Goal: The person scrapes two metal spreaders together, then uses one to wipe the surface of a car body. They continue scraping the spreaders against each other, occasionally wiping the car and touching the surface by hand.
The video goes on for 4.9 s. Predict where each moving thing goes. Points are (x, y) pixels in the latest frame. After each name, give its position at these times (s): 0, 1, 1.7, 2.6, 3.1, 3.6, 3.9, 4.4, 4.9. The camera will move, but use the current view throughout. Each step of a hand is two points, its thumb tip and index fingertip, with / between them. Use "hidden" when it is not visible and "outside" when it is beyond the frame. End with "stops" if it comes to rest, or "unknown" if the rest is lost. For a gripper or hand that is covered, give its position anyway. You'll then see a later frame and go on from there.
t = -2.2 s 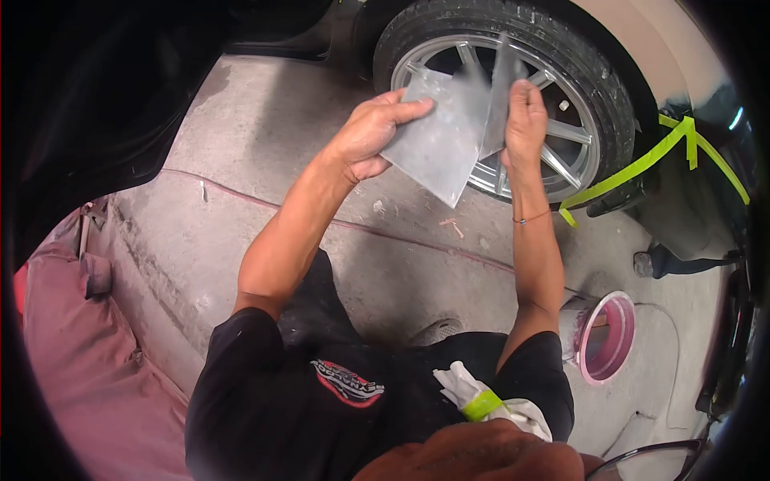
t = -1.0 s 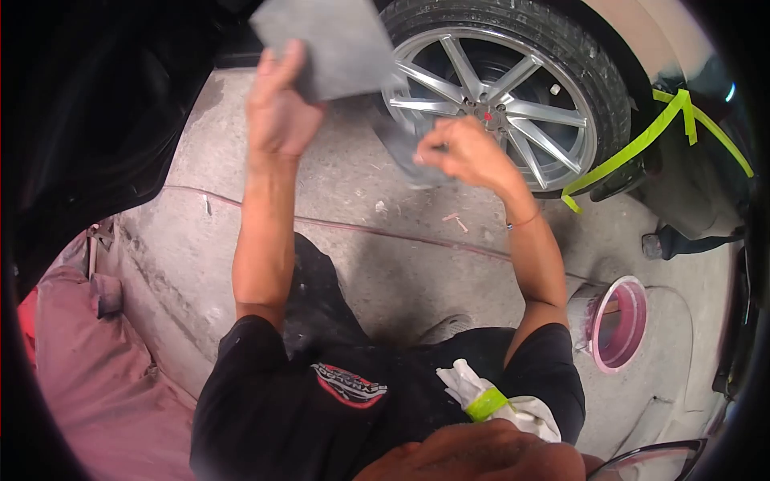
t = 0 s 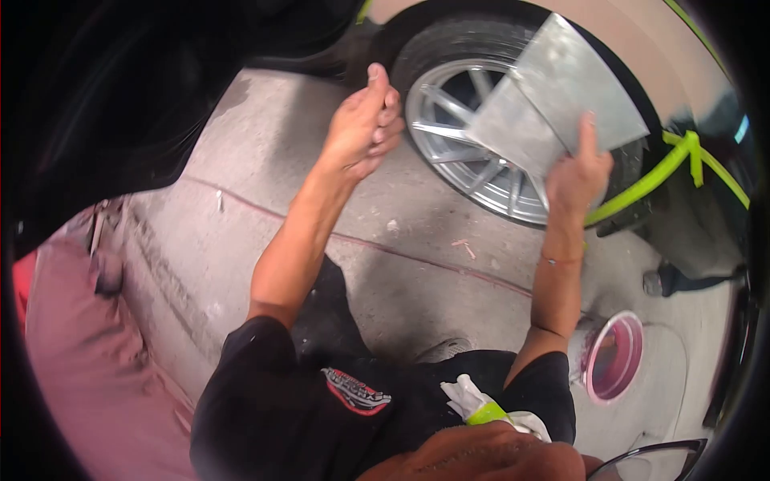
metal spreader, lighter gray sheet: (575, 84) (533, 76) (513, 83) (467, 83) (465, 87) (474, 79) (463, 86) stops
metal spreader, darker gray sheet: (511, 132) (478, 150) (419, 92) (378, 77) (373, 81) (374, 77) (370, 77) (369, 74) (363, 77)
left hand: (375, 69)/(392, 102) (410, 96)/(440, 117) (455, 126)/(475, 128) (362, 86)/(392, 94) (361, 86)/(402, 87) (357, 86)/(397, 83) (357, 85)/(395, 88) (346, 83)/(384, 81) (346, 84)/(383, 81)
right hand: (587, 115)/(576, 109) (556, 107)/(531, 100) (517, 115)/(483, 114) (469, 117)/(469, 90) (466, 123)/(465, 94) (473, 120)/(476, 91) (464, 123)/(464, 95) (472, 124)/(475, 98) (467, 126)/(464, 109)

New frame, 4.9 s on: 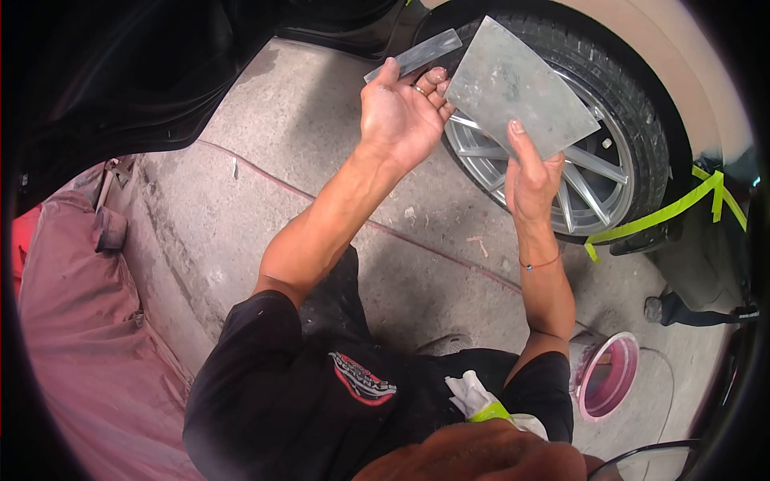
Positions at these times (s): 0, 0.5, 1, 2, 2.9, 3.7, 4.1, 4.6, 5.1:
metal spreader, lighter gray sheet: (520, 89) (553, 90) (523, 90) (562, 88) (550, 101) (400, 171) (426, 122) (483, 100) (492, 97)
metal spreader, darker gray sheet: (415, 57) (411, 52) (423, 61) (399, 46) (406, 48) (428, 87) (454, 79) (458, 116) (450, 120)
left hand: (395, 61)/(435, 64) (390, 59)/(434, 64) (403, 66)/(443, 64) (405, 53)/(400, 39) (400, 58)/(410, 57) (392, 54)/(474, 64) (416, 66)/(474, 76) (458, 86)/(480, 77) (452, 83)/(461, 76)
right hand: (515, 124)/(514, 107) (535, 128)/(535, 115) (515, 126)/(509, 117) (569, 119)/(551, 102) (549, 128)/(556, 119) (410, 211)/(383, 165) (412, 168)/(426, 106) (472, 107)/(480, 79) (512, 130)/(518, 93)

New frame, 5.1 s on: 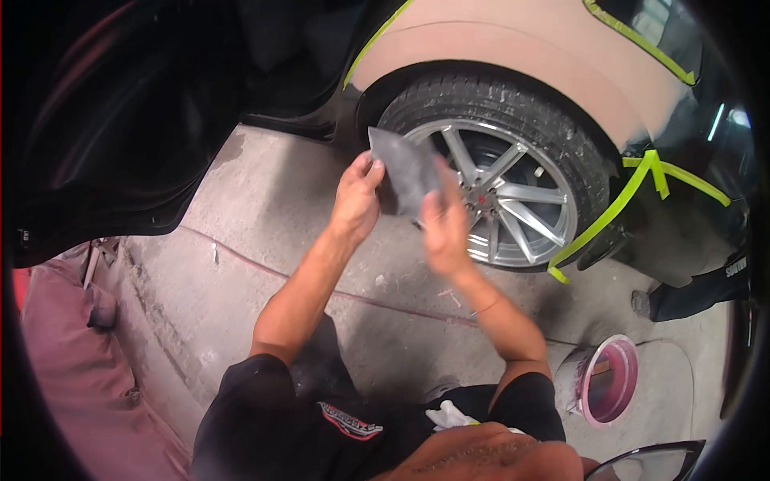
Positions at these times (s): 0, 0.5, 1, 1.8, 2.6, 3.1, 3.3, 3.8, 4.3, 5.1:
metal spreader, lighter gray sheet: (409, 168) (378, 174) (454, 170) (462, 251) (700, 290) (688, 247) (695, 257) (693, 256) (664, 209) (651, 199)
metal spreader, darker gray sheet: (386, 192) (406, 191) (431, 190) (299, 145) (402, 270) (385, 243) (391, 243) (398, 268) (386, 267) (386, 267)
left hand: (382, 161)/(390, 152) (342, 147)/(386, 149) (430, 203)/(432, 193) (284, 161)/(289, 135) (400, 277)/(396, 270) (394, 242)/(385, 236) (393, 256)/(380, 248) (398, 275)/(400, 268) (391, 275)/(383, 273) (393, 272)/(386, 271)
right hand: (427, 192)/(434, 157) (379, 231)/(392, 189) (453, 174)/(439, 163) (456, 252)/(440, 199) (701, 302)/(704, 294) (700, 276)/(697, 258) (707, 289)/(703, 265) (707, 293)/(706, 265) (691, 244)/(684, 213) (679, 227)/(670, 197)

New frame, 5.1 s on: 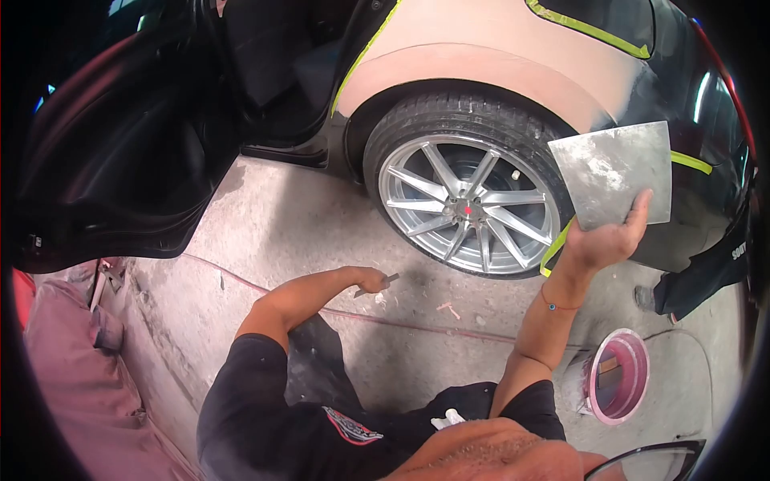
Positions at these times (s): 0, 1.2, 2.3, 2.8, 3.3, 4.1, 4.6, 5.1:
metal spreader, lighter gray sheet: (615, 174) (544, 175) outside outside outside outside outside outside
metal spreader, darker gray sheet: (383, 283) (394, 215) (268, 97) (276, 98) (304, 107) (283, 107) (261, 112) (271, 104)
left hand: (390, 287)/(383, 287) (389, 197)/(400, 191) (241, 113)/(252, 98) (250, 107)/(263, 91) (272, 112)/(285, 102) (261, 111)/(276, 103) (240, 116)/(253, 105) (251, 110)/(267, 98)
right hand: (647, 194)/(636, 169) (559, 166)/(547, 160) outside outside outside outside outside outside

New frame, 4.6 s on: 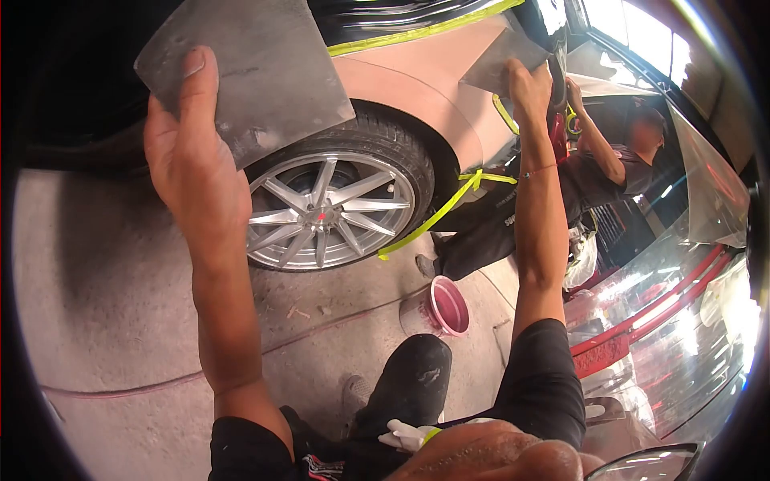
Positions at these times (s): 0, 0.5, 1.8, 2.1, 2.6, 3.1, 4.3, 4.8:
metal spreader, lighter gray sheet: (504, 64) (518, 72) (505, 192) (510, 203) (523, 217) (526, 219) (533, 176) (552, 147)
metal spreader, darker gray sheet: (247, 72) (281, 68) (497, 218) (503, 226) (513, 233) (514, 235) (372, 244) (359, 273)
left hand: (190, 57)/(201, 42) (241, 60)/(244, 43) (258, 382)/(249, 376) (416, 323)/(391, 312) (557, 155)/(574, 134) (506, 193)/(522, 172) (370, 233)/(358, 222) (359, 266)/(349, 257)
right hand: (513, 61)/(522, 52) (527, 70)/(533, 66) (499, 220)/(501, 196) (504, 228)/(506, 211) (517, 236)/(517, 222) (518, 237)/(520, 225) (545, 174)/(545, 174) (562, 145)/(569, 148)

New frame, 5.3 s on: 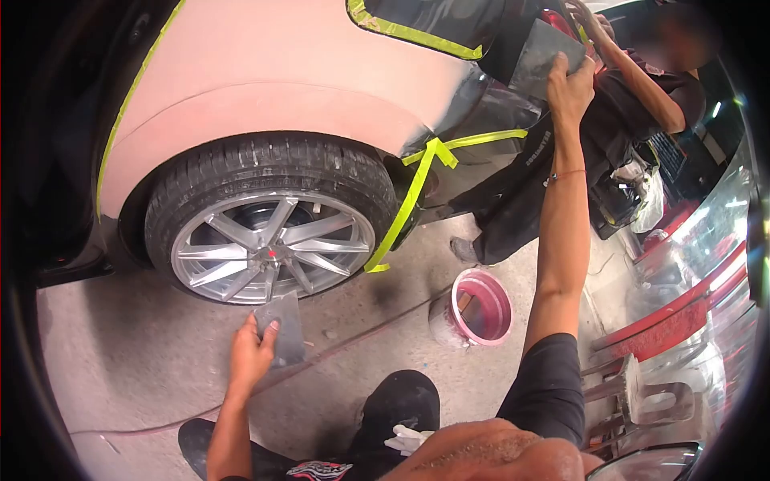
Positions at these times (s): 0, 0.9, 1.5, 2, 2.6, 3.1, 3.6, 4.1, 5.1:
metal spreader, lighter gray sheet: (546, 61) (505, 164) (460, 252) (466, 256) (443, 249) (442, 257) (434, 252) (432, 257) (489, 237)
metal spreader, darker gray sheet: (279, 331) (381, 240) (475, 193) (479, 196) (469, 191) (463, 197) (461, 195) (464, 195) (535, 201)
left hand: (274, 325)/(268, 317) (348, 223)/(324, 198) (407, 10)/outside (328, 140)/(312, 66) (299, 37)/outside (228, 164)/(183, 110) (284, 10)/outside (221, 164)/(172, 107) (192, 165)/(150, 146)
right hand: (559, 53)/(575, 57) (402, 240)/(403, 236) (492, 209)/(490, 220) (500, 213)/(498, 214) (493, 206)/(488, 211) (491, 210)/(486, 214) (489, 207)/(483, 209) (497, 208)/(489, 207) (556, 225)/(548, 213)

